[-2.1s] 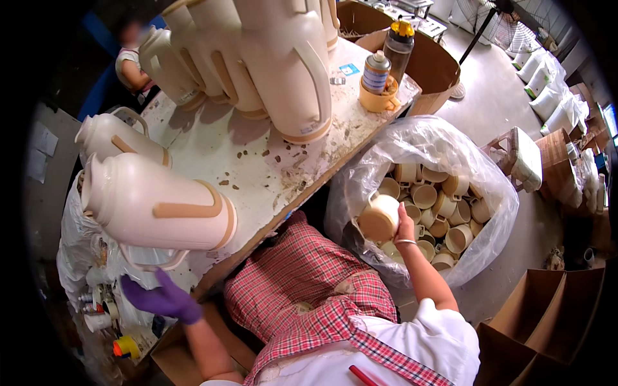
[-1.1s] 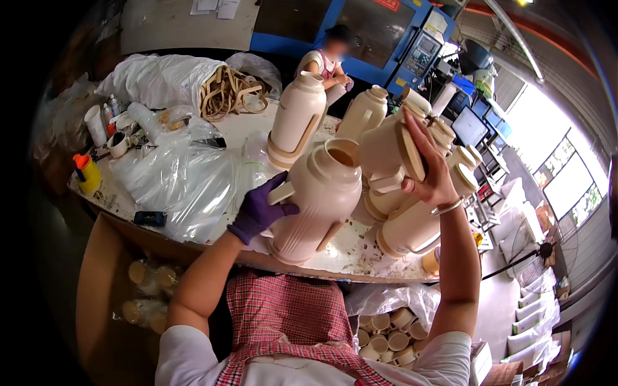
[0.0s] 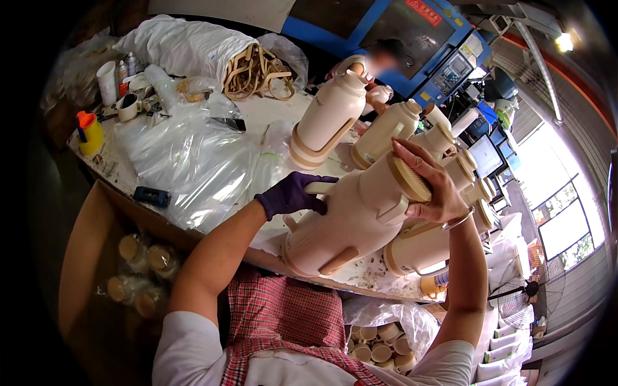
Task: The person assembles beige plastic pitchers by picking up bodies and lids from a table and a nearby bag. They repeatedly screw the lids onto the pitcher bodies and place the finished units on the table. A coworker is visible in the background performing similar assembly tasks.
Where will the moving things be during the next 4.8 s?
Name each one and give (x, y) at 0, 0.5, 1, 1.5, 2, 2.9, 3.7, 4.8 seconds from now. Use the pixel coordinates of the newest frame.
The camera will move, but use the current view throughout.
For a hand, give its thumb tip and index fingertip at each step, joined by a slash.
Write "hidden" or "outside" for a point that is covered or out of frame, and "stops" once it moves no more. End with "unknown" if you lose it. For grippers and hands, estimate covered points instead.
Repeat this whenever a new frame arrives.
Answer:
beige pitcher body: (338, 224) (357, 222) (347, 255) (397, 225) (419, 214) (416, 218) stops
beige cup-shaped lid: (396, 185) (397, 179) (421, 231) (449, 199) (455, 189) stops
beige pitcher body: (328, 121) (328, 121) (328, 121) (328, 121) (328, 121) (338, 186) (344, 198) (344, 198)
left hand: (321, 211)/(337, 181) (391, 292)/(367, 240) (317, 232)/(326, 207) (397, 268)/(383, 228) (398, 212)/(398, 199) (346, 123)/(353, 124) (329, 174)/(348, 158) (300, 308)/(293, 288)
right hand: (405, 217)/(399, 145) (386, 172)/(416, 149) (461, 224)/(405, 184) (418, 219)/(428, 226) (398, 280)/(404, 278) (332, 341)/(334, 344) (331, 346)/(337, 347) (295, 313)/(298, 303)

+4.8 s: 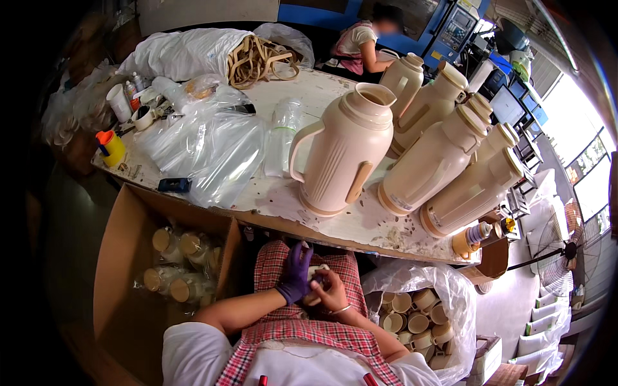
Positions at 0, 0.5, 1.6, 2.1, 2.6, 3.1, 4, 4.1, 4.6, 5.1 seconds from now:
beige pitcher body: (346, 152) (346, 152) (343, 175) (354, 180) (335, 209) (378, 170) (435, 205) (439, 194) (446, 208) (446, 208)
beige cup-shaped lid: (316, 283) (348, 250) (367, 111) (387, 121) (396, 169) (441, 137) (492, 182) (491, 169) (498, 168) (498, 168)
beige pitcher with lid: (470, 196) (470, 196) (470, 196) (470, 196) (470, 196) (470, 196) (482, 173) (488, 169) stops
left hand: (323, 273)/(314, 253) (355, 272)/(359, 256) (330, 163)/(330, 123) (386, 216)/(345, 167) (302, 189)/(317, 155) (408, 234)/(376, 188) (436, 223)/(434, 188) (444, 219)/(435, 183) (379, 187)/(384, 178) (393, 100)/(391, 88)
right hand: (318, 279)/(321, 269) (365, 280)/(361, 237) (381, 146)/(360, 76) (358, 99)/(395, 90) (437, 183)/(381, 116) (397, 146)/(448, 123) (450, 220)/(447, 216) (454, 234)/(444, 229) (378, 324)/(388, 332) (390, 312)/(405, 314)

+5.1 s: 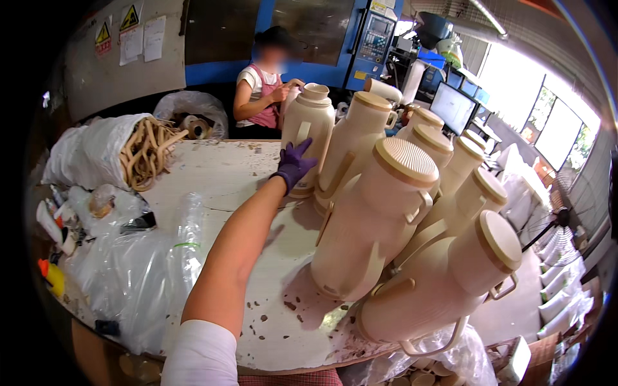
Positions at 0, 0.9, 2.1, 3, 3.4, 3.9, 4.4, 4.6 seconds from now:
beige pitcher body: (307, 135) (223, 335) (250, 325) (255, 326) (254, 345) (249, 348) (238, 349) (235, 333)
beige cup-shaped lid: hidden outside (253, 245) (292, 242) (299, 258) (220, 304) (219, 301) (218, 279)
left hand: (313, 161)/(306, 143) outside/(182, 366) (205, 325)/(197, 288) (212, 321)/(209, 282) (242, 345)/(212, 297) (219, 366)/(189, 327) (245, 380)/(203, 347) (332, 385)/(263, 345)
right hand: (387, 382)/(406, 375) outside outside/(148, 226) outside/(151, 244) outside/(173, 263) (254, 330)/(288, 207) (232, 363)/(299, 320) (211, 326)/(292, 321)

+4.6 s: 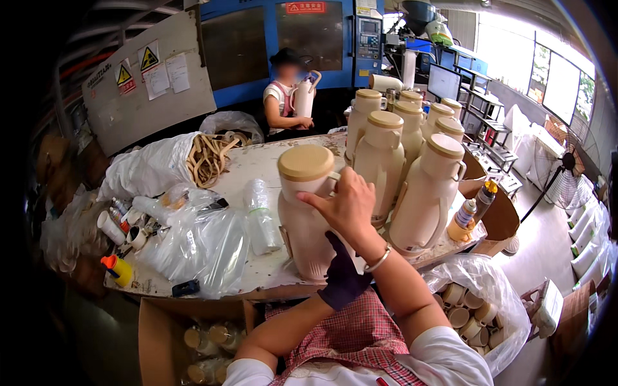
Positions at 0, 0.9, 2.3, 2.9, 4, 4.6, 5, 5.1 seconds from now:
beige pitcher body: (309, 227) (329, 182) (335, 193) stops
beige cup-shaped lid: (307, 174) (328, 132) (339, 136) stops
beige pitcher body: (303, 100) (303, 100) (298, 143) (252, 182) (262, 230) stops
beige cup-shaped lid: hidden hidden hidden hidden hidden (383, 289) (319, 189) (276, 164)
left hand: (373, 267)/(326, 233) (315, 239)/(310, 221) (286, 163)/(272, 166) (295, 221)/(292, 211) (213, 242)/(194, 230) (375, 328)/(379, 314) (264, 255)/(228, 233) (256, 252)/(230, 229)
right hand: (303, 198)/(342, 187) (382, 276)/(387, 268) (387, 283)/(390, 271) (379, 280)/(384, 267) (422, 321)/(424, 320) (407, 299)/(406, 255) (323, 218)/(325, 140) (295, 192)/(270, 112)

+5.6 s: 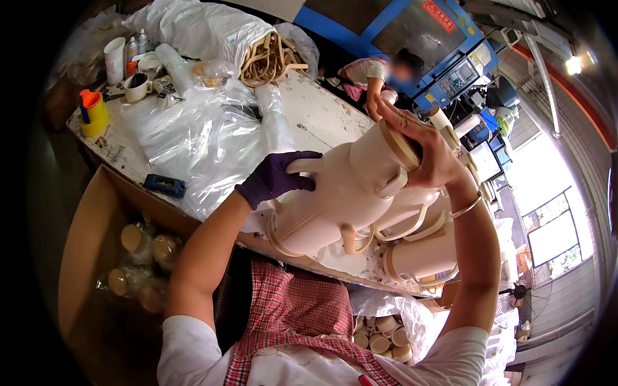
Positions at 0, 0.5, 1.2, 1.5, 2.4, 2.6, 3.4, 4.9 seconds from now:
beige pitcher body: (436, 207) (436, 207) (436, 207) (436, 207) (443, 215) (445, 216) (445, 216) hidden
beige cup-shaped lid: (461, 184) (461, 184) (461, 184) (461, 184) (471, 193) (477, 194) (477, 194) hidden
beige pitcher body: (323, 205) (346, 204) (309, 237) (351, 220) (354, 246) (345, 258) (361, 183) (387, 153)
beige cup-shaped lid: (386, 157) (391, 164) (348, 193) (373, 151) (376, 204) (347, 225) (382, 134) (427, 133)
clear plastic bag: (193, 147) (193, 147) (193, 147) (193, 147) (193, 147) (193, 147) (193, 147) (214, 151)
left hand: (311, 187)/(317, 156) (346, 237)/(323, 191) (280, 207)/(291, 182) (352, 245)/(335, 207) (320, 273)/(321, 238) (303, 269)/(303, 243) (368, 210)/(357, 180) (257, 218)/(257, 201)
right hand: (403, 185)/(383, 101) (392, 180)/(391, 121) (426, 247)/(382, 150) (390, 190)/(423, 176) (421, 233)/(414, 226) (411, 244)/(398, 230) (401, 290)/(404, 290) (263, 125)/(264, 122)

